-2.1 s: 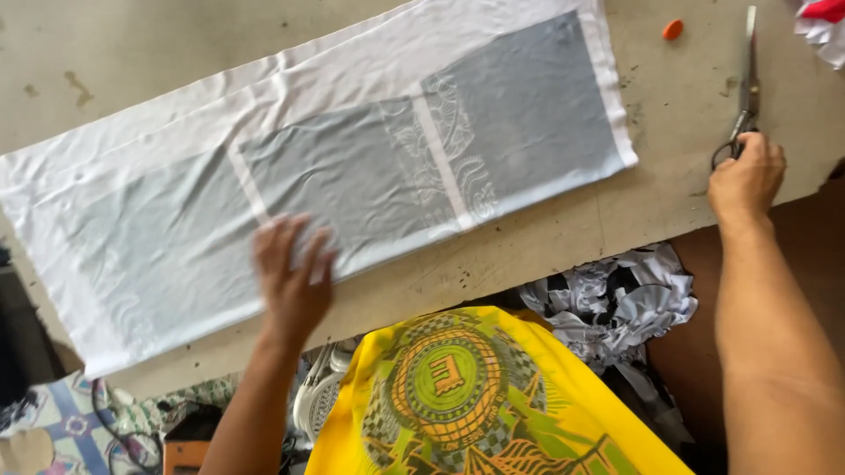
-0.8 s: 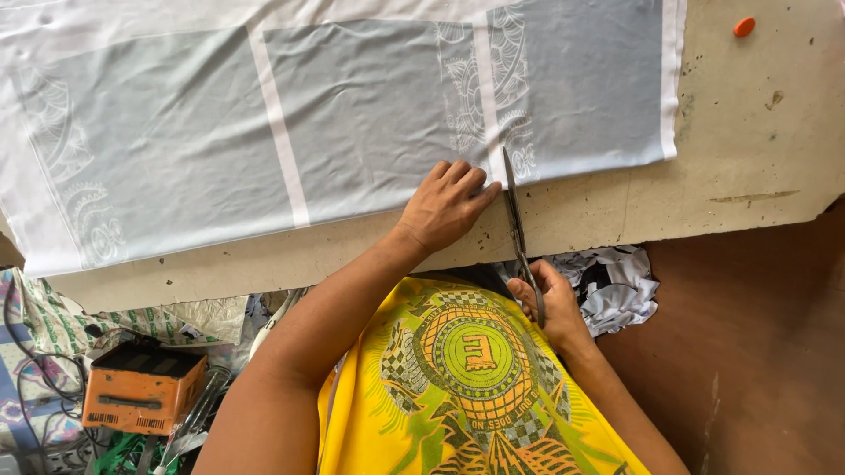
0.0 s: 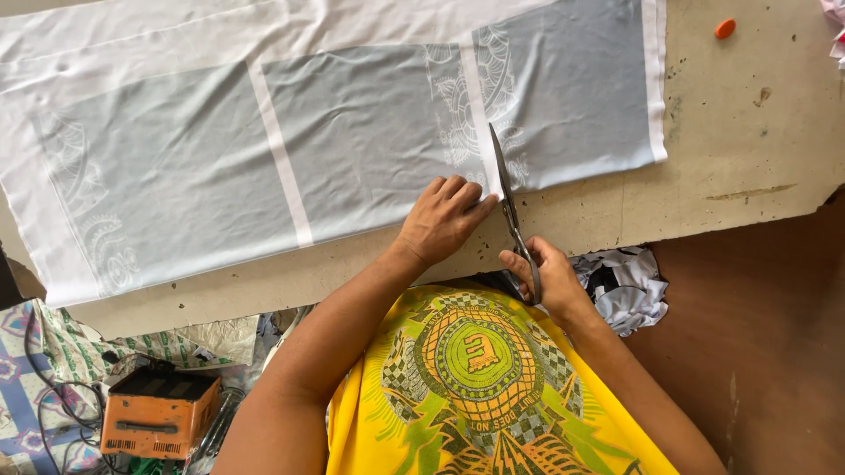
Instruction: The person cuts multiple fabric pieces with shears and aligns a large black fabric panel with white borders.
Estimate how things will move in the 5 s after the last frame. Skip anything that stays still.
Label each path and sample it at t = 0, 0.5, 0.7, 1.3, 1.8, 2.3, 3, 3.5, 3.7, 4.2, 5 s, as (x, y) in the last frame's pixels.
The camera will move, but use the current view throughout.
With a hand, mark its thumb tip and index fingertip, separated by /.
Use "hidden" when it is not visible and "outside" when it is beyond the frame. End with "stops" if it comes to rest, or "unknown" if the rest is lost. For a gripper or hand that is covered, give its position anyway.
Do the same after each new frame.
large metal shears: (512, 218) (509, 213) (504, 189) (497, 161) (485, 166) (459, 144) (451, 140) (446, 128) (446, 130) (457, 128) (448, 88)
left hand: (483, 203)/(490, 202) (483, 203)/(487, 204) (482, 205)/(487, 204) (479, 205)/(479, 208) (472, 217)/(478, 215) (467, 220)/(449, 215) (464, 227)/(443, 220) (451, 227)/(427, 224) (451, 227)/(432, 223) (466, 222)/(455, 216) (468, 225)/(474, 203)
right hand: (501, 251)/(514, 262) (497, 246)/(512, 256) (492, 222)/(507, 234) (486, 191)/(500, 207) (465, 184)/(482, 196) (445, 186)/(461, 189) (441, 183)/(451, 187) (435, 178)/(451, 185) (425, 177)/(448, 183) (436, 157)/(460, 180) (433, 127)/(451, 143)

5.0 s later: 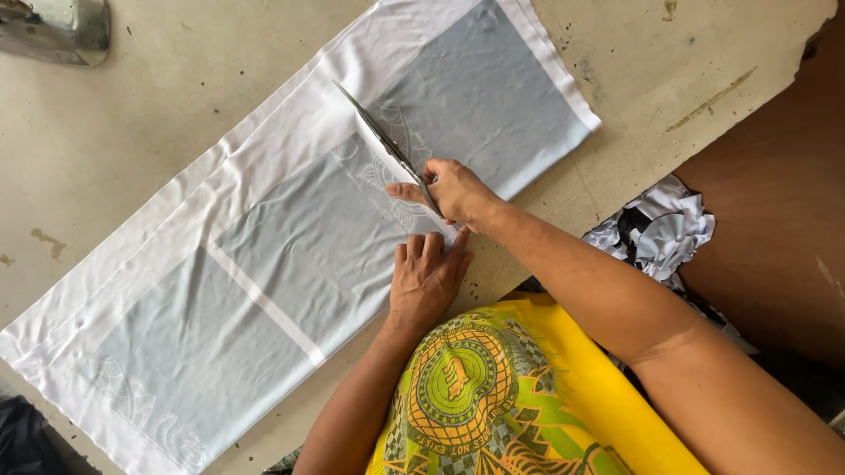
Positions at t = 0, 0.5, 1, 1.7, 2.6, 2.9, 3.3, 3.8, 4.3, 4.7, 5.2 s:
large metal shears: (392, 150) (374, 139) (349, 101) (588, 45) (498, 355) (477, 332) (488, 333) (521, 329) (547, 327) (527, 301) (527, 298)
grey and white printed fabric sheet: (301, 235) (301, 235) (301, 235) (301, 235) (301, 235) (301, 235) (349, 210) (351, 209) (274, 264) stops
grey fabric panel with white border: hidden hidden (471, 86) (609, 14) (608, 85) stops
left hand: (468, 256)/(464, 233) (464, 261)/(458, 237) (457, 263)/(452, 237) (500, 174)/(461, 131) (345, 317)/(345, 304) (387, 334)/(382, 314) (253, 334)/(229, 320) (302, 329)/(276, 311) (244, 374)/(201, 336) (451, 296)/(451, 270) (464, 286)/(467, 260)
right hand: (395, 189)/(419, 192) (364, 173)/(397, 179) (343, 146)/(379, 150) (593, 85)/(624, 40) (500, 405)/(514, 388) (484, 379)/(500, 359) (497, 382)/(508, 362) (528, 371)/(537, 354) (550, 366)/(556, 361) (522, 341)/(540, 331) (525, 338)/(547, 330)

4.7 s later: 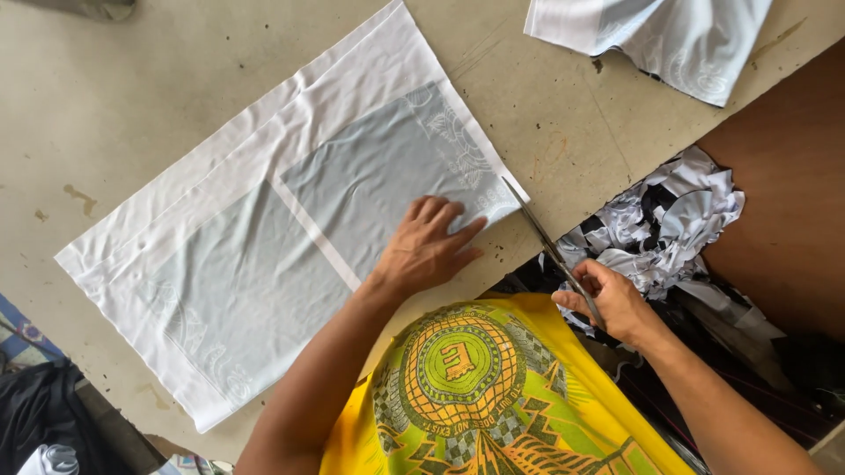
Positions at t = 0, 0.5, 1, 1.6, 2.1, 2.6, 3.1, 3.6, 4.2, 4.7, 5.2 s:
large metal shears: (557, 259) (556, 257) (540, 239) (526, 214) (509, 190) (493, 172) (481, 152) (469, 130) (446, 93) (428, 63) (442, 60)
left hand: (483, 249)/(484, 222) (497, 239)/(499, 213) (495, 242)/(498, 214) (494, 241)/(497, 214) (490, 241)/(496, 215) (491, 239)/(481, 227) (490, 238)/(492, 215) (489, 238)/(491, 215) (488, 238)/(490, 214) (487, 236)/(489, 214) (418, 215)/(407, 175)
right hand: (553, 298)/(570, 289) (555, 296)/(577, 288) (534, 276)/(560, 267) (516, 259)/(548, 249) (503, 235)/(534, 228) (485, 215)/(518, 210) (474, 194)/(503, 192) (466, 170)/(498, 168) (440, 135)/(480, 137) (420, 111)/(457, 112) (429, 107)/(463, 115)

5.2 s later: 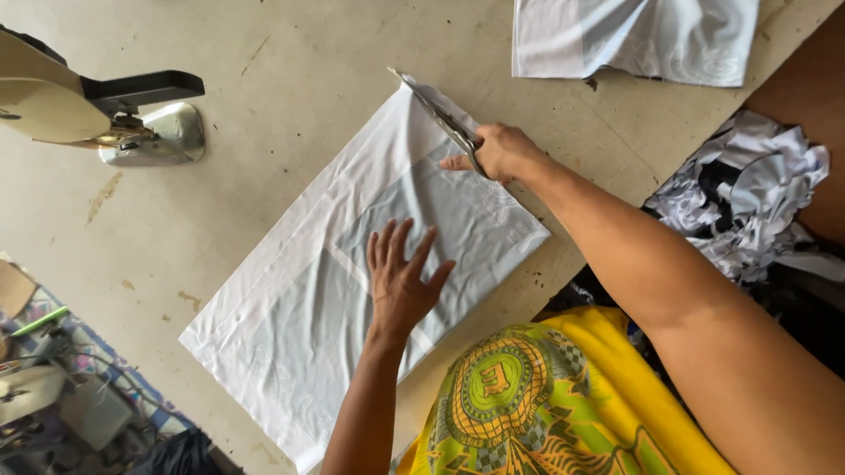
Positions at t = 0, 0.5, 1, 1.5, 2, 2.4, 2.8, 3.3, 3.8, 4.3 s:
large metal shears: (445, 121) (668, 211) (625, 322) (586, 306) (539, 291) (532, 287) (497, 266) (455, 235) (424, 217) (393, 173)
grey and white printed fabric sheet: (363, 277) (375, 270) (449, 168) (455, 177) stops
thin white fabric strip: (526, 198) (565, 118) hidden hidden hidden hidden hidden hidden hidden hidden
left hand: (452, 261)/(434, 229) (470, 284)/(446, 236) (311, 297)/(296, 285) (363, 382)/(327, 345) (360, 387)/(325, 354) stops
right hand: (442, 165)/(476, 160) (668, 256)/(679, 270) (634, 361)/(631, 357) (598, 344)/(603, 339) (542, 330)/(562, 320) (536, 330)/(557, 324) (500, 303)/(527, 303) (452, 274)/(480, 261) (422, 251)/(450, 242) (393, 198)/(427, 197)

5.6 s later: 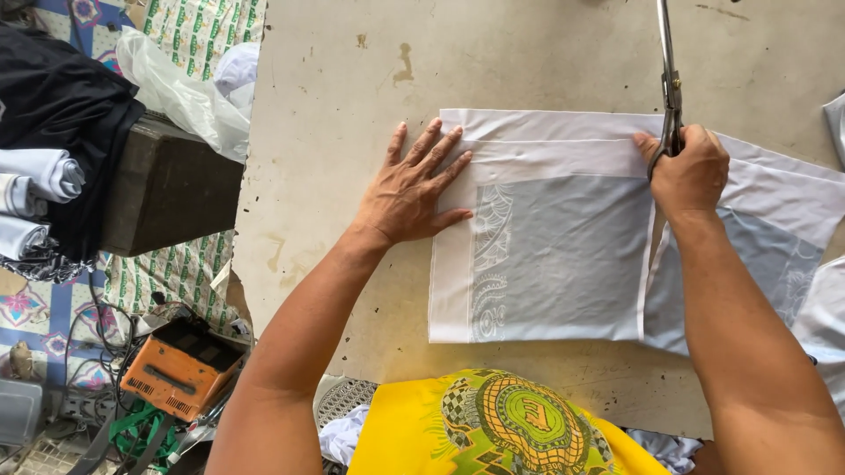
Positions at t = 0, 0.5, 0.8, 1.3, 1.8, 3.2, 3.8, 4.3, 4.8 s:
large metal shears: (671, 95) (678, 78) (682, 114) (529, 453) (483, 426) (477, 367) (480, 316) (478, 277) (478, 242)
grey and white printed fabric sheet: (544, 227) (544, 227) (544, 227) (546, 203) (550, 227) stops
left hand: (471, 214)/(470, 151) (470, 211)/(468, 149) (471, 235)/(489, 168) (461, 253)/(466, 229) (448, 335)/(450, 341) (450, 340)/(449, 341) (450, 340)/(454, 339) (448, 339)/(447, 339) (447, 338)/(445, 339)
right hand: (634, 132)/(674, 153) (643, 116)/(680, 134) (637, 159)/(673, 179) outside (466, 436)/(475, 442) (463, 366)/(473, 380) (461, 327)/(475, 346) (456, 297)/(473, 316) (462, 260)/(477, 286)

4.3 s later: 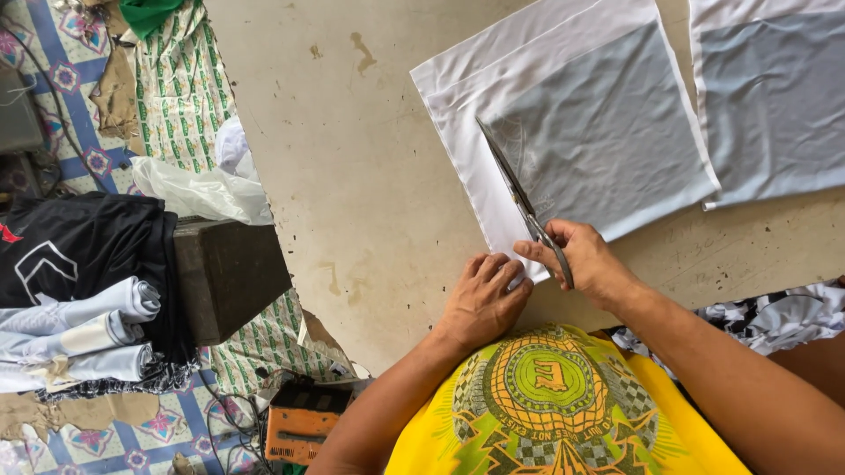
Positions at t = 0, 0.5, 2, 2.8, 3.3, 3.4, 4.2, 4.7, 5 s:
large metal shears: (526, 207) (508, 170) outside outside outside outside outside hidden hidden
grey fabric panel with white top band: (775, 95) (775, 95) (775, 95) (688, 143) (782, 127) (806, 123) (806, 123) (776, 146) outside
left hand: (526, 287)/(525, 288) (524, 286)/(523, 288) outside (651, 237)/(656, 178) unknown
right hand: (515, 245)/(540, 256) (504, 207)/(530, 225) outside outside outside outside outside (795, 134)/(806, 132) (837, 121)/outside

